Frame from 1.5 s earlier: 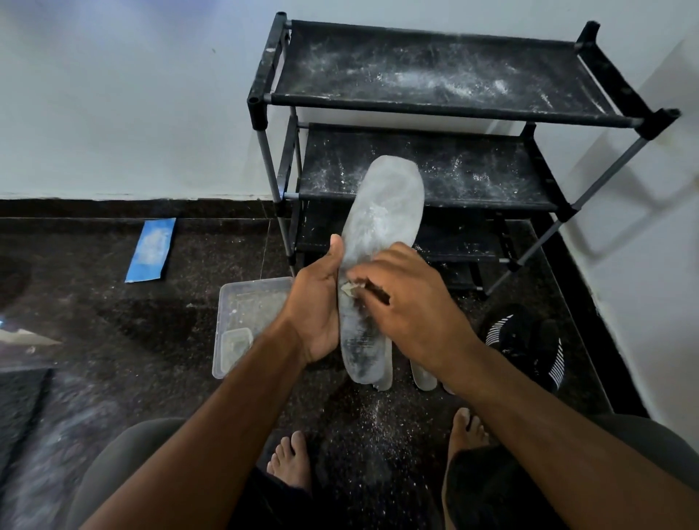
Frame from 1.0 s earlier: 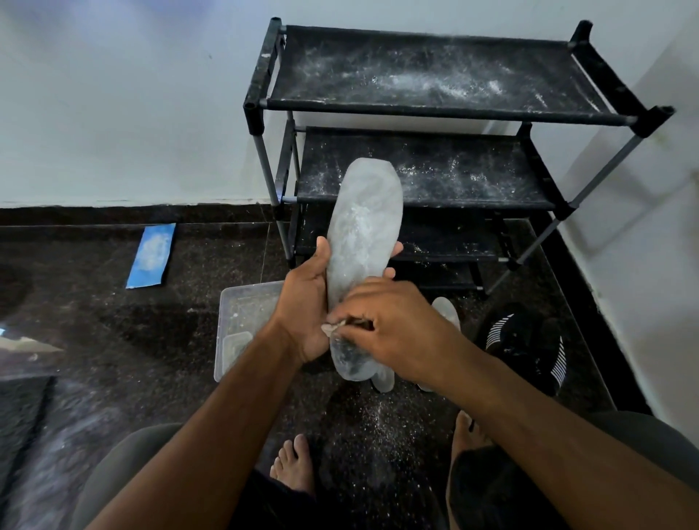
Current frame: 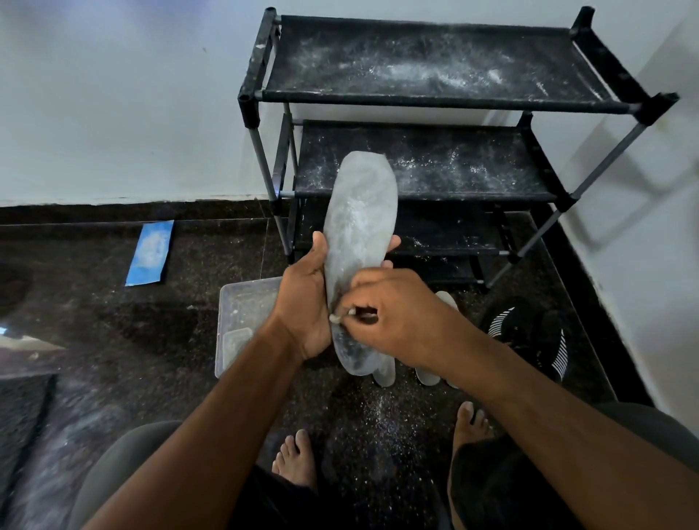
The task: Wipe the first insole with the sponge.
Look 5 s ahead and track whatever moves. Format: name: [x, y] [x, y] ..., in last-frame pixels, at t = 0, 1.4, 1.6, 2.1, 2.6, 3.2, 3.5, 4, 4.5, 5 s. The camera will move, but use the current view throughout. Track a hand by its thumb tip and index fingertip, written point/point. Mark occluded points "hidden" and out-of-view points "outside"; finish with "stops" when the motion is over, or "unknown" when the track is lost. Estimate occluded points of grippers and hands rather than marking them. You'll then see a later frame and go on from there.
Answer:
grey powdery insole: [358, 262] [368, 261] [367, 258] [359, 258] [362, 255] [357, 256] [346, 254] [358, 259] [352, 262] [357, 268]
small beige sponge piece: [336, 318] [358, 294] [355, 294] [353, 297] [372, 261] [367, 285] [358, 307] [361, 272] [356, 300] [360, 281]
left hand: [323, 234]/[379, 242] [329, 233]/[384, 244] [322, 231]/[379, 239] [313, 230]/[374, 240] [331, 236]/[374, 240] [326, 237]/[374, 242] [309, 231]/[367, 237] [333, 234]/[375, 240] [324, 236]/[375, 246] [328, 229]/[375, 252]
right hand: [342, 312]/[339, 314] [362, 293]/[356, 291] [359, 299]/[354, 298] [360, 298]/[352, 292] [379, 278]/[373, 264] [370, 291]/[362, 287] [370, 302]/[364, 306] [372, 293]/[368, 285] [357, 303]/[358, 299] [356, 291]/[357, 276]

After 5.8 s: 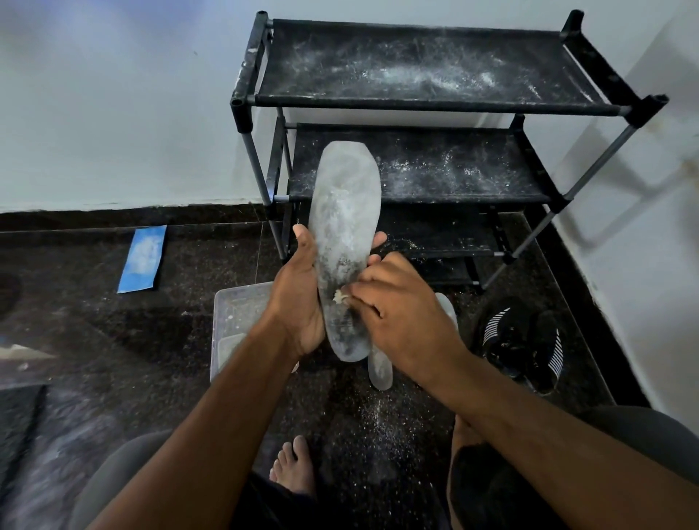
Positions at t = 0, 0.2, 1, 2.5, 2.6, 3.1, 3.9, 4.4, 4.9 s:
grey powdery insole: [344, 252] [342, 257] [338, 255] [329, 233] [322, 231] [314, 228] [332, 236] [332, 236] [317, 218]
small beige sponge piece: [340, 296] [324, 325] [324, 317] [313, 317] [309, 321] [328, 323] [334, 300] [346, 284] [340, 298]
left hand: [299, 229]/[369, 240] [299, 228]/[368, 239] [299, 227]/[370, 243] [299, 218]/[366, 225] [296, 216]/[363, 223] [287, 217]/[354, 220] [302, 221]/[370, 228] [303, 222]/[370, 230] [284, 212]/[345, 214]
right hand: [344, 300]/[344, 301] [330, 322]/[331, 325] [332, 309]/[328, 313] [324, 307]/[317, 299] [319, 315]/[310, 307] [336, 315]/[331, 312] [343, 298]/[344, 296] [357, 272]/[362, 281] [342, 305]/[351, 303]

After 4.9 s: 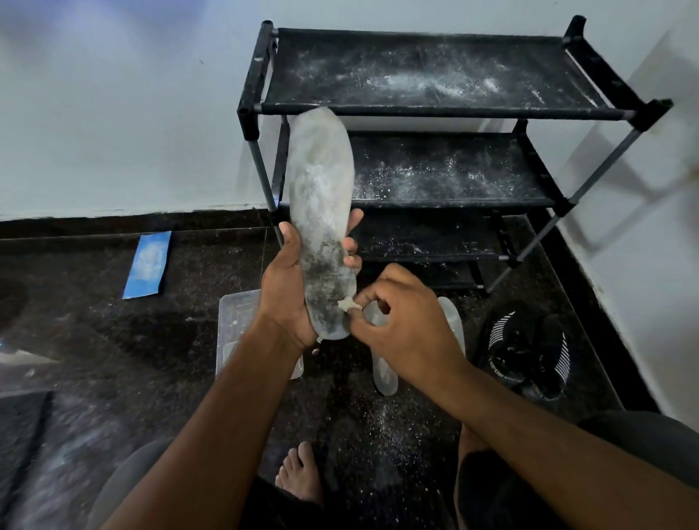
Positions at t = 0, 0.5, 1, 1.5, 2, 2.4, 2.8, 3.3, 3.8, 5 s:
grey powdery insole: [323, 224] [321, 225] [316, 226] [314, 227] [361, 248] [336, 240] [372, 262] [383, 282] [378, 267] [376, 303]
small beige sponge piece: [347, 304] [332, 324] [326, 329] [338, 318] [333, 310] [331, 344] [352, 293] [383, 251] [361, 283] [365, 282]
left hand: [291, 219]/[351, 220] [289, 222]/[350, 223] [284, 221]/[336, 220] [283, 222]/[331, 213] [325, 236]/[386, 247] [304, 234]/[367, 238] [346, 245]/[400, 259] [361, 256]/[407, 270] [357, 253]/[404, 263] [361, 255]/[409, 273]
right hand: [349, 310]/[359, 308] [339, 328]/[344, 329] [329, 328]/[335, 328] [342, 318]/[348, 320] [340, 309]/[343, 310] [339, 336]/[344, 342] [357, 292]/[364, 293] [389, 253]/[392, 249] [366, 286]/[370, 285] [370, 278]/[368, 277]

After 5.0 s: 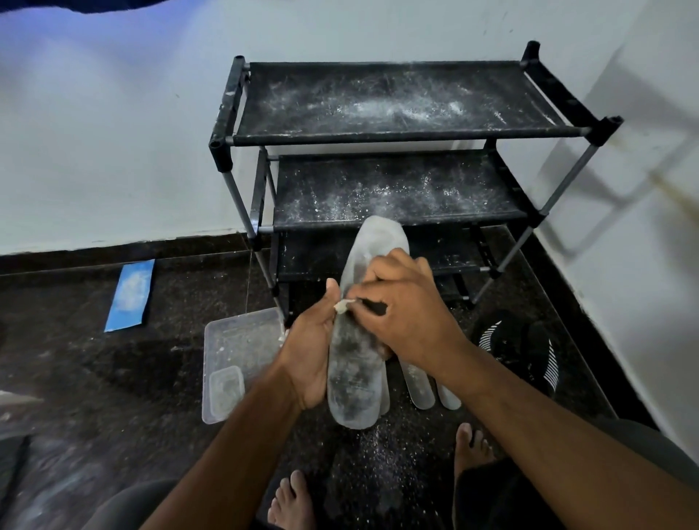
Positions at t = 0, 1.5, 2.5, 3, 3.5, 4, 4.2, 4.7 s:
grey powdery insole: [355, 326] [352, 311] [351, 310] [346, 301] [343, 304] [332, 303] [334, 300] [337, 308]
small beige sponge piece: [342, 306] [355, 291] [366, 276] [337, 324] [350, 302] [333, 353] [343, 323] [335, 339]
left hand: [337, 279]/[387, 293] [324, 270]/[376, 279] [323, 278]/[366, 285] [320, 265]/[351, 282] [312, 273]/[356, 283] [296, 272]/[348, 279] [300, 271]/[348, 280] [310, 273]/[354, 281]
right hand: [346, 302]/[345, 301] [358, 295]/[359, 288] [370, 282]/[373, 278] [342, 324]/[347, 327] [352, 304]/[354, 302] [332, 353]/[343, 355] [344, 321]/[352, 329] [340, 339]/[345, 343]

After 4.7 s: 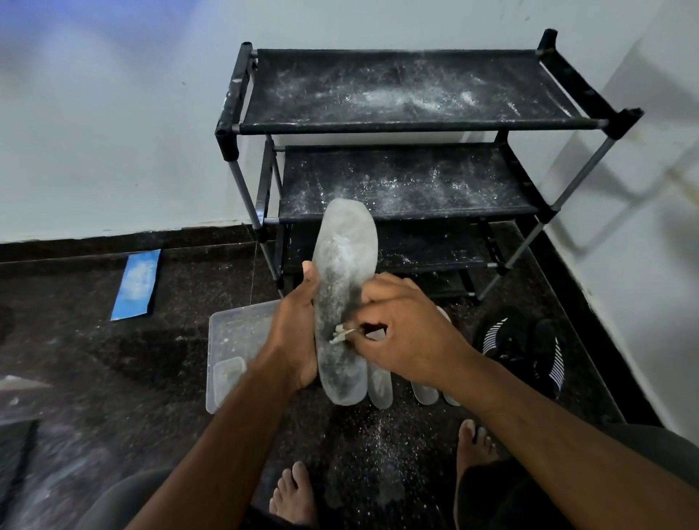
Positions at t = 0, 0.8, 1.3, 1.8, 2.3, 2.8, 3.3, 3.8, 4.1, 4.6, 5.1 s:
grey powdery insole: [342, 302] [356, 307] [360, 307] [363, 312] [355, 308] [365, 315] [372, 331] [380, 335] [376, 336] [369, 335] [376, 338]
small beige sponge piece: [340, 333] [360, 292] [380, 273] [358, 290] [362, 291] [372, 279] [357, 292] [374, 275] [371, 278] [352, 297] [373, 278]
left hand: [315, 265]/[360, 275] [328, 270]/[372, 278] [339, 276]/[371, 278] [347, 280]/[378, 280] [337, 277]/[370, 278] [347, 280]/[379, 286] [365, 310]/[390, 284] [373, 323]/[398, 296] [371, 324]/[397, 298] [367, 325]/[391, 297] [366, 328]/[393, 290]
right hand: [345, 333]/[350, 337] [364, 295]/[363, 281] [386, 287]/[385, 283] [367, 299]/[363, 296] [367, 300]/[366, 298] [378, 286]/[375, 278] [368, 303]/[359, 295] [384, 282]/[375, 278] [378, 282]/[373, 279] [359, 299]/[357, 300] [379, 277]/[377, 280]

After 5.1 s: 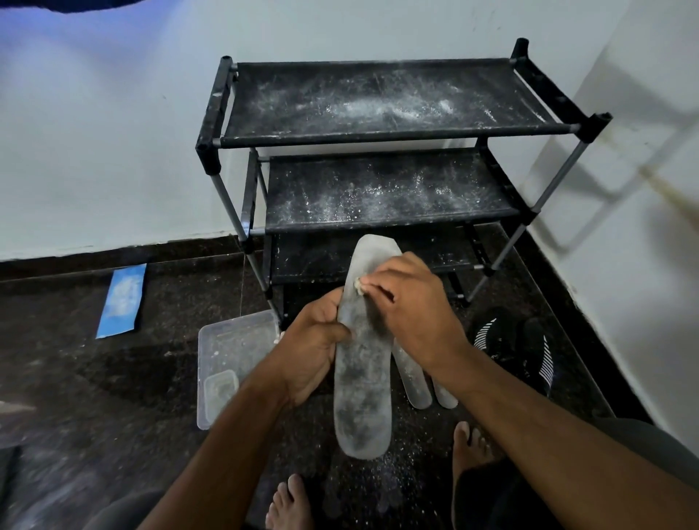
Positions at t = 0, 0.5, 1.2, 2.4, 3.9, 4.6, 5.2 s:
grey powdery insole: [365, 346] [359, 351] [359, 338] [356, 335] [357, 355] [350, 352] [349, 349]
small beige sponge piece: [359, 286] [337, 312] [347, 306] [355, 302] [334, 320] [351, 298] [364, 281]
left hand: [354, 337]/[379, 297] [355, 341]/[377, 299] [353, 334]/[373, 291] [347, 328]/[368, 289] [337, 286]/[367, 288] [331, 289]/[356, 304] [330, 287]/[356, 295]
right hand: [365, 285]/[364, 288] [346, 325]/[345, 330] [356, 312]/[357, 318] [359, 307]/[359, 307] [338, 313]/[344, 321] [335, 325]/[333, 333] [367, 282]/[364, 282]

